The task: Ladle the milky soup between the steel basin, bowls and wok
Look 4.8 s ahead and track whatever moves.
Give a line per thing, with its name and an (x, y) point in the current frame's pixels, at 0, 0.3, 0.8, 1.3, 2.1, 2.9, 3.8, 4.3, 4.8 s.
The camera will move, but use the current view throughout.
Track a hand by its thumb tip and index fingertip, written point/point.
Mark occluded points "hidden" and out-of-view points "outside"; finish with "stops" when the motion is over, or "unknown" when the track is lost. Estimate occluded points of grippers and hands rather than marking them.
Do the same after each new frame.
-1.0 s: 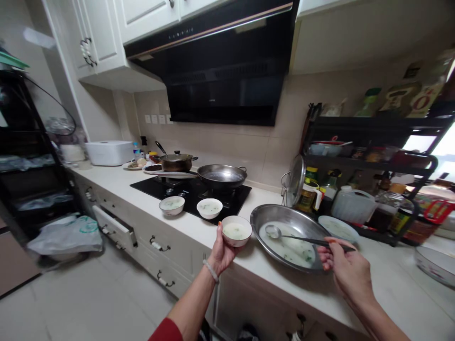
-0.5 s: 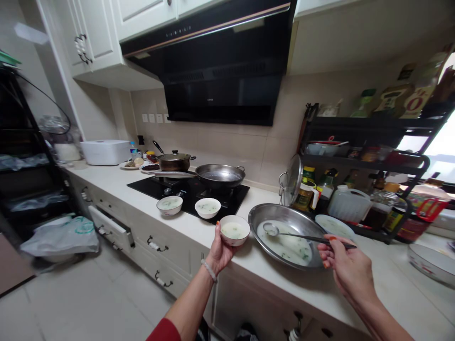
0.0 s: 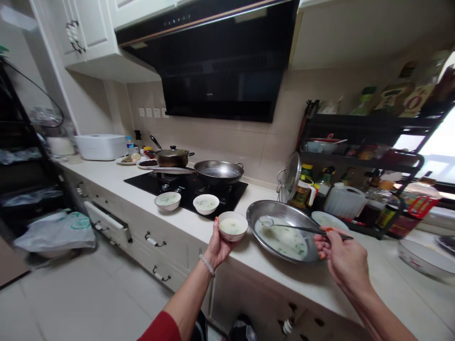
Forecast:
long-handled steel ladle: (296, 227) (282, 219) (256, 237) (297, 229) (300, 238) (299, 233) (264, 232) (295, 230) (294, 231)
right hand: (320, 226)/(322, 226) (310, 219)/(308, 221) (279, 265)/(268, 253) (316, 229)/(317, 231) (320, 237)/(323, 238) (324, 234)/(326, 234) (288, 251)/(279, 242) (309, 231)/(309, 231) (313, 228)/(315, 231)

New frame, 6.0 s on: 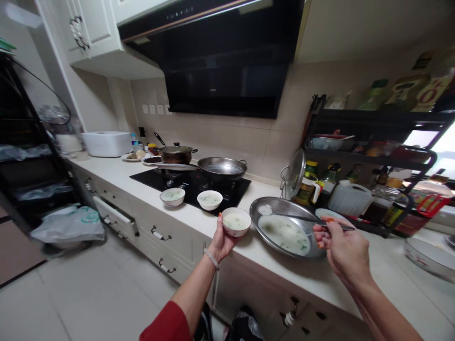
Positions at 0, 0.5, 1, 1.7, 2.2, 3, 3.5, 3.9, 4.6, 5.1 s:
long-handled steel ladle: (297, 218) (266, 223) (297, 223) (297, 230) (299, 228) (273, 220) (292, 218) (294, 229) (299, 230) (299, 230)
right hand: (322, 216)/(322, 218) (288, 238)/(281, 231) (317, 221)/(317, 224) (320, 229)/(323, 229) (324, 229)/(326, 227) (299, 227)/(293, 224) (320, 223)/(317, 223) (308, 233)/(308, 231) (321, 229)/(325, 231) (321, 229)/(324, 231)

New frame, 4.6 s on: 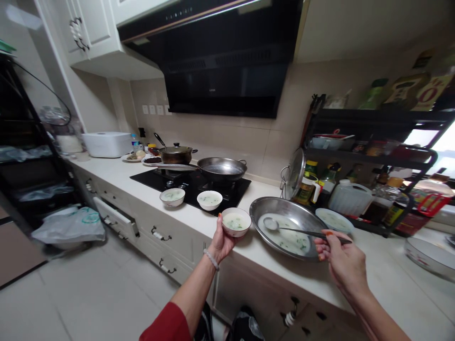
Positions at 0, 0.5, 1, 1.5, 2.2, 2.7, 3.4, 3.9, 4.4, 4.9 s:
long-handled steel ladle: (299, 230) (298, 230) (298, 231) (300, 228) (278, 218) (270, 223) (278, 221) (296, 227) (292, 232) (298, 229)
right hand: (321, 229)/(324, 231) (321, 229)/(324, 231) (321, 230)/(324, 231) (325, 228)/(327, 229) (304, 218)/(302, 219) (290, 242)/(284, 233) (306, 224)/(306, 225) (312, 226)/(313, 227) (311, 228)/(314, 230) (319, 228)/(324, 229)

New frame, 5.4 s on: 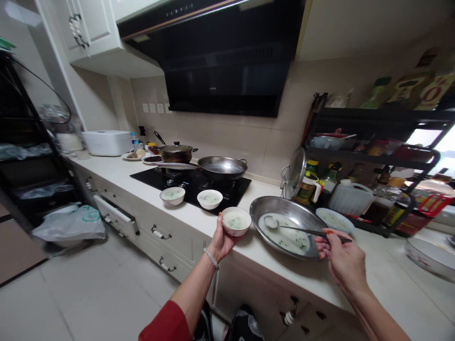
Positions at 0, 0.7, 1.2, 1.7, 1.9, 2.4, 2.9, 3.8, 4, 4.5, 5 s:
long-handled steel ladle: (299, 229) (299, 228) (297, 228) (294, 228) (292, 228) (295, 228) (296, 227) (299, 225) (299, 225) (298, 222) (295, 220)

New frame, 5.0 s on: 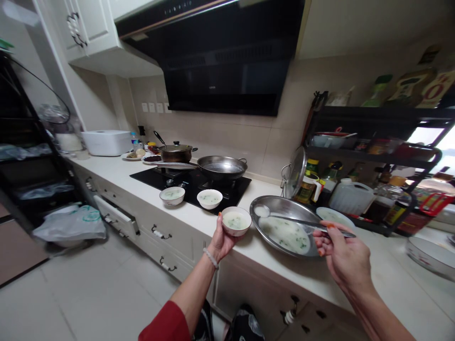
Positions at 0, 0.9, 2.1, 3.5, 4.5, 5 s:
long-handled steel ladle: (295, 220) (276, 219) (293, 227) (296, 222) (290, 219) (297, 228)
right hand: (324, 222)/(323, 222) (302, 223)/(298, 221) (310, 227)/(307, 227) (323, 221)/(322, 222) (316, 229)/(311, 224) (314, 228)/(314, 228)

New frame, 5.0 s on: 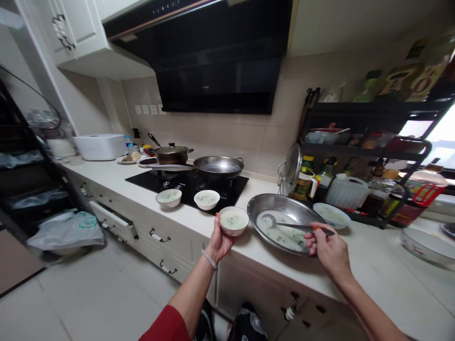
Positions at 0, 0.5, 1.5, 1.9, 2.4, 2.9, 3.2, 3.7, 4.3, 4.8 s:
long-handled steel ladle: (294, 225) (297, 226) (271, 219) (294, 217) (297, 224) (296, 228) (299, 224) (276, 216) (274, 223) (304, 217)
left hand: (218, 213)/(231, 210) (218, 214)/(231, 210) (218, 214)/(231, 210) (218, 214)/(230, 210) (218, 214)/(230, 210) (218, 213)/(230, 210) (218, 214)/(230, 210) (219, 214)/(230, 210) (218, 219)/(226, 213) (217, 222)/(223, 217)
right hand: (311, 224)/(311, 225) (319, 224)/(321, 224) (297, 230)/(289, 224) (322, 222)/(317, 221) (313, 225)/(311, 225) (320, 226)/(322, 226) (324, 222)/(324, 223) (303, 217)/(297, 215) (298, 239)/(290, 229) (337, 227)/(329, 222)

